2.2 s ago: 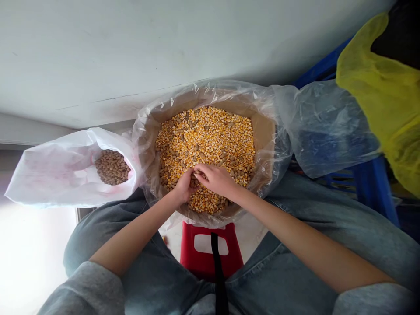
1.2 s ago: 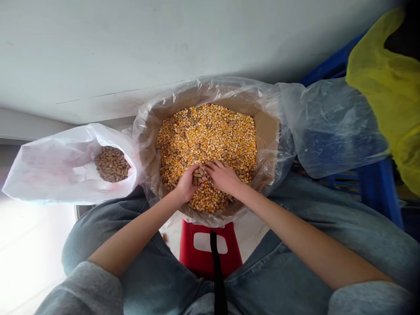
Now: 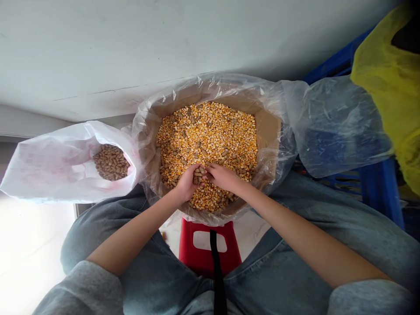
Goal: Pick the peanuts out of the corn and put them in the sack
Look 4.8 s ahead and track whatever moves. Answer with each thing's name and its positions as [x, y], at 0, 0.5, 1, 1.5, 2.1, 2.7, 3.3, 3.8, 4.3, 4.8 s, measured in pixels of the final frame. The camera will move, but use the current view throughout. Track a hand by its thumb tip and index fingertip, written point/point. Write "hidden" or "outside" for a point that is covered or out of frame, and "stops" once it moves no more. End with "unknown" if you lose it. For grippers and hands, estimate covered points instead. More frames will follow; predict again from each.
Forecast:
right hand: [209, 176]/[205, 173] [206, 169]/[202, 167] [205, 170]/[199, 165] [205, 169]/[198, 162] [206, 169]/[198, 162] [203, 165]/[200, 159] [198, 176]/[193, 171] [209, 159]/[202, 152] [219, 172]/[213, 162] [215, 169]/[214, 167]

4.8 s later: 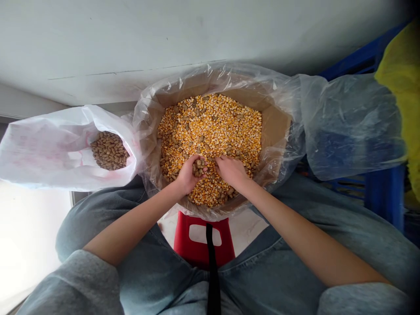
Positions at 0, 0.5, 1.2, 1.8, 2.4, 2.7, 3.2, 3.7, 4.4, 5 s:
right hand: [217, 165]/[216, 163] [203, 171]/[195, 164] [213, 154]/[209, 153] [213, 174]/[209, 169] [210, 155]/[207, 153] [203, 167]/[200, 165] [210, 153]/[204, 153] [218, 176]/[217, 175] [213, 163]/[213, 161] [203, 169]/[200, 164]

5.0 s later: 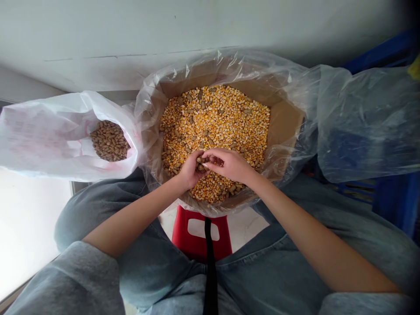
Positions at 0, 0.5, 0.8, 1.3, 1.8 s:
handful of peanuts: [201, 163] [199, 163] [185, 159] [54, 171] hidden
left hand: [203, 152]/[207, 156] [199, 153]/[202, 156] [183, 149]/[187, 151] [33, 165]/[34, 153] [59, 164]/[59, 160]
right hand: [207, 164]/[204, 160] [209, 161]/[205, 154] [198, 170]/[194, 159] [234, 229]/[228, 207] [200, 226]/[195, 220]

